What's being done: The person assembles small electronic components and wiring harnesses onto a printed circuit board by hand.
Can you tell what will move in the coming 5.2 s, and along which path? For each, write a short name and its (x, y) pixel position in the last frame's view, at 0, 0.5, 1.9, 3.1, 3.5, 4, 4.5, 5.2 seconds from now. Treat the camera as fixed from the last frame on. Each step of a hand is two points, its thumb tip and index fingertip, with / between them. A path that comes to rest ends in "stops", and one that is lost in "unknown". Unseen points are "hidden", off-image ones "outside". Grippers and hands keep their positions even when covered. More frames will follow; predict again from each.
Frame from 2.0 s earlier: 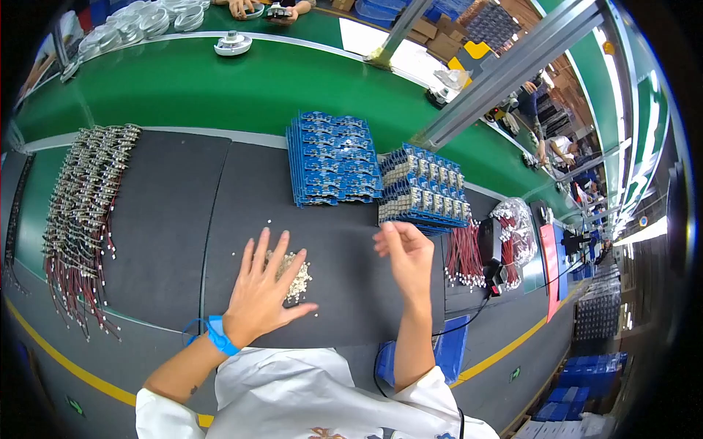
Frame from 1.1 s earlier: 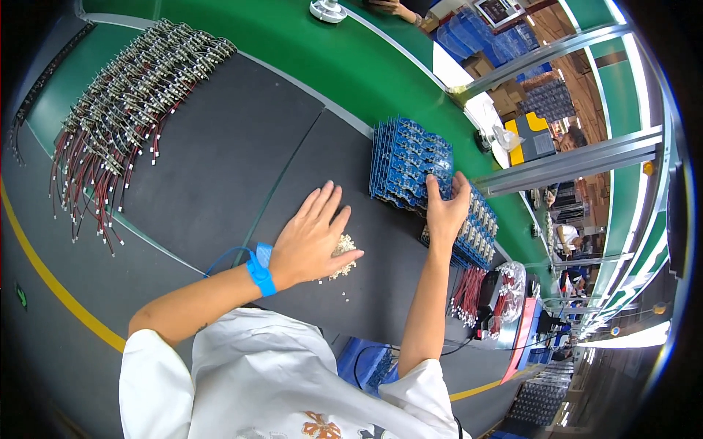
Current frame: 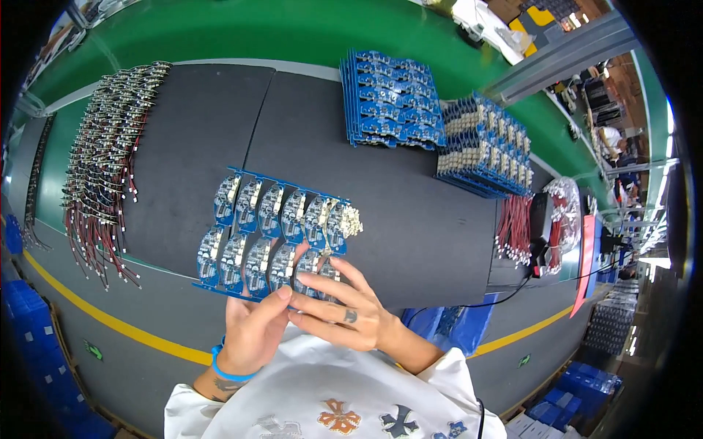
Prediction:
blue circuit board panel: (275, 239) (249, 255) (229, 250) (168, 241) (168, 240) (167, 222) (157, 205) (156, 212)
handful of small white plastic caps: (348, 221) (348, 221) (348, 221) (320, 220) (378, 211) (424, 211) (543, 326) hidden
left hand: (285, 290)/(276, 239) (287, 309)/(255, 260) (246, 292)/(239, 263) (214, 280)/(165, 251) (215, 284)/(160, 255) (203, 271)/(183, 253) (194, 263)/(177, 239) (201, 265)/(151, 228)
right hand: (313, 318)/(304, 309) (316, 283)/(322, 279) (323, 297)/(333, 300) (304, 231)/(320, 229) (360, 187)/(368, 215) (432, 168)/(438, 204) (562, 319)/(553, 326) (556, 328)/(544, 334)

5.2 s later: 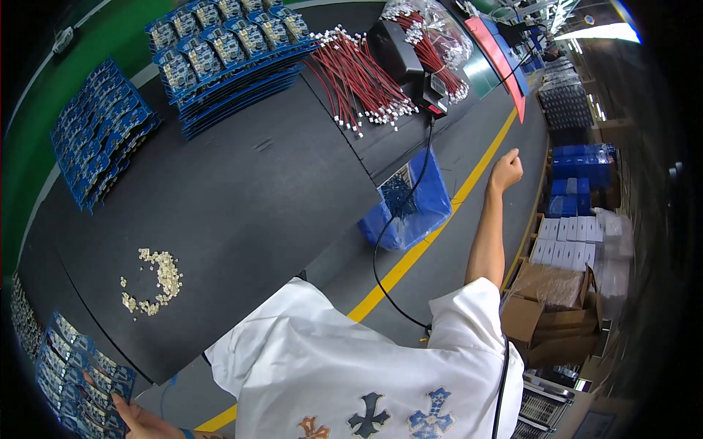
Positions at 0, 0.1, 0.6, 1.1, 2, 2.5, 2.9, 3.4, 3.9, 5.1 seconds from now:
blue circuit board panel: (81, 382) (80, 387) (83, 399) (96, 394) (95, 394) (98, 397) (99, 393) (90, 395) (85, 397) (105, 405)
handful of small white plastic caps: (160, 282) (160, 282) (160, 282) (129, 300) (141, 295) (146, 288) (146, 228) (490, 167) hidden hidden
left hand: (114, 396)/(84, 399) (115, 405)/(96, 401) (119, 408)/(100, 412) (128, 401)/(102, 412) (124, 399)/(99, 403) (128, 402)/(106, 410) (128, 400)/(106, 409) (126, 413)/(113, 403) (114, 417)/(104, 405) (132, 412)/(114, 423)
right hand: (513, 147)/(504, 159) (509, 139)/(501, 153) (458, 154)/(450, 134) (158, 333)/(118, 303) (152, 299)/(151, 288) (140, 288)/(154, 279) (120, 196)/(142, 213) (499, 137)/(496, 159) (491, 159)/(491, 170) (132, 338)/(117, 325)

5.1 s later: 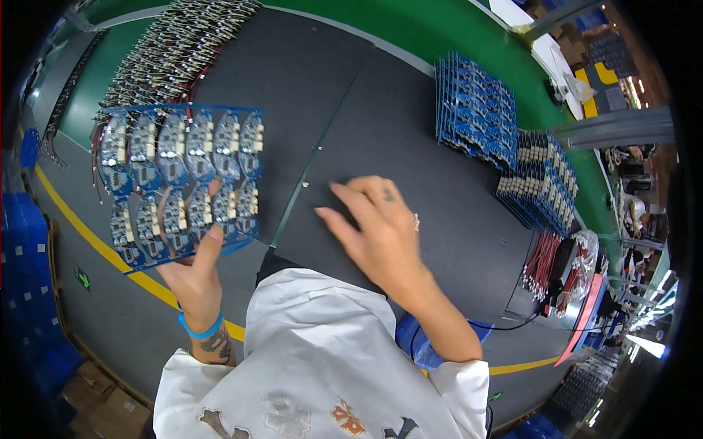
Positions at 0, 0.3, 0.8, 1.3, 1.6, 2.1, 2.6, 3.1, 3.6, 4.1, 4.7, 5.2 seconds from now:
blue circuit board panel: (183, 184) (180, 192) (191, 185) (274, 179) (317, 190) (352, 218) (318, 178) (349, 202) (355, 200) (369, 209) (358, 198) (330, 176)
scattered small white plastic caps: (415, 223) (415, 223) (393, 219) (374, 215) (368, 213) (360, 211) (352, 208) stops
left hand: (208, 232)/(157, 202) (210, 237)/(169, 202) (220, 231)/(174, 195) (287, 240)/(263, 185) (323, 252)/(306, 198) (333, 248)/(339, 211) (324, 218)/(316, 195) (330, 221)/(333, 180) (328, 231)/(342, 205) (336, 225)/(354, 194) (337, 228)/(343, 190) (310, 205)/(311, 178)
right hand: (333, 214)/(343, 195) (323, 178)/(327, 178) (341, 171)/(347, 168) (364, 226)/(368, 198) (359, 240)/(364, 237) (359, 230)/(358, 230) (375, 219)/(378, 214) (352, 223)/(349, 219) (353, 234)/(355, 229) (360, 233)/(357, 229) (346, 239)/(345, 229) (365, 223)/(371, 212)

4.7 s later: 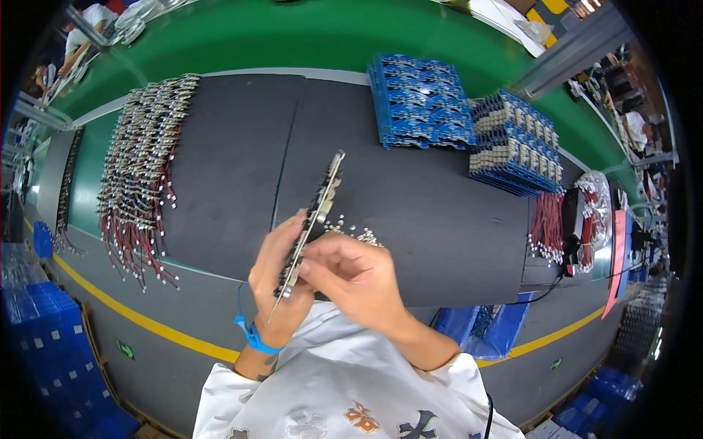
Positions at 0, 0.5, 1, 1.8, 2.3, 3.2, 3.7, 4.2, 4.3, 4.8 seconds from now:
blue circuit board panel: (311, 228) (288, 215) (269, 208) (254, 209) (289, 244) (303, 265) (294, 258) (262, 240) (275, 249) (263, 235)
left hand: (307, 257)/(299, 225) (279, 244)/(271, 222) (287, 257)/(260, 226) (249, 242)/(225, 219) (293, 259)/(280, 248) (296, 262)/(293, 253) (297, 260)/(288, 252) (271, 250)/(257, 241) (274, 254)/(262, 246) (269, 250)/(262, 243)
right hand: (303, 268)/(301, 259) (329, 247)/(331, 236) (265, 283)/(272, 287) (348, 237)/(345, 230) (343, 232)/(344, 242) (338, 227)/(335, 232) (331, 228)/(330, 226) (340, 229)/(340, 229) (337, 230)/(336, 226) (337, 236)/(333, 234)

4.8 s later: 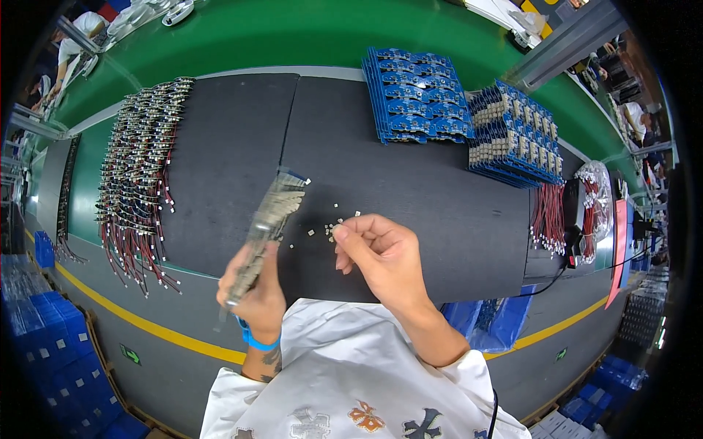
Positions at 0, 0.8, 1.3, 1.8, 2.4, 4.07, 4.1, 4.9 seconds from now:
blue circuit board panel: (264, 236) (314, 252) (290, 236) (306, 249) (212, 239) (306, 237) (306, 237) (314, 232)
scattered small white plastic caps: (332, 229) (332, 229) (332, 229) (344, 232) (359, 235) hidden hidden hidden
left hand: (270, 251)/(263, 244) (306, 264)/(298, 241) (286, 251)/(277, 242) (294, 260)/(287, 245) (206, 263)/(187, 251) (311, 277)/(298, 253) (311, 275)/(298, 252) (311, 268)/(302, 246)
right hand: (338, 234)/(334, 232) (346, 233)/(337, 234) (345, 223)/(341, 220) (349, 234)/(337, 237) (347, 252)/(376, 188) (339, 247)/(342, 236) (339, 246)/(342, 236) (336, 242)/(342, 225)

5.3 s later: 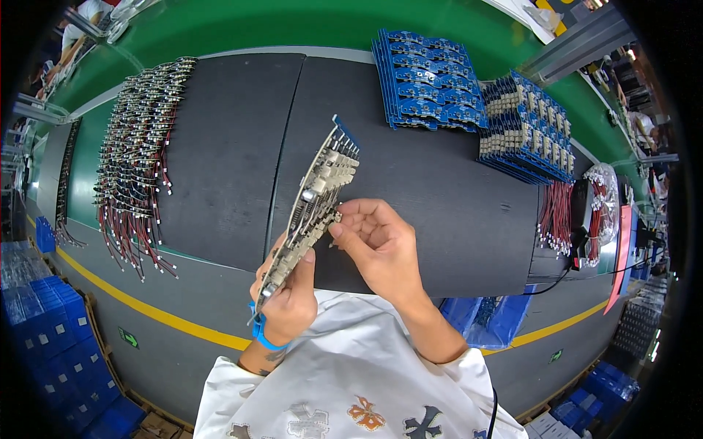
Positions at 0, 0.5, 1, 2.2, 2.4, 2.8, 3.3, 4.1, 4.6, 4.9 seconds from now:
blue circuit board panel: (310, 214) (313, 208) (318, 210) (309, 203) (312, 203) (324, 205) (326, 206) (327, 200) (329, 198) (333, 199)
left hand: (309, 254)/(301, 227) (308, 249)/(301, 220) (310, 251)/(303, 220) (304, 244)/(300, 212) (303, 244)/(300, 213) (305, 251)/(307, 215) (301, 250)/(307, 216) (301, 235)/(304, 202) stops
right hand: (335, 231)/(340, 211) (331, 230)/(339, 210) (325, 228)/(333, 208) (327, 229)/(334, 204) (324, 230)/(333, 206) (323, 243)/(334, 215) (324, 233)/(329, 205) (338, 236)/(336, 208) (342, 221)/(342, 195) (350, 227)/(347, 202)

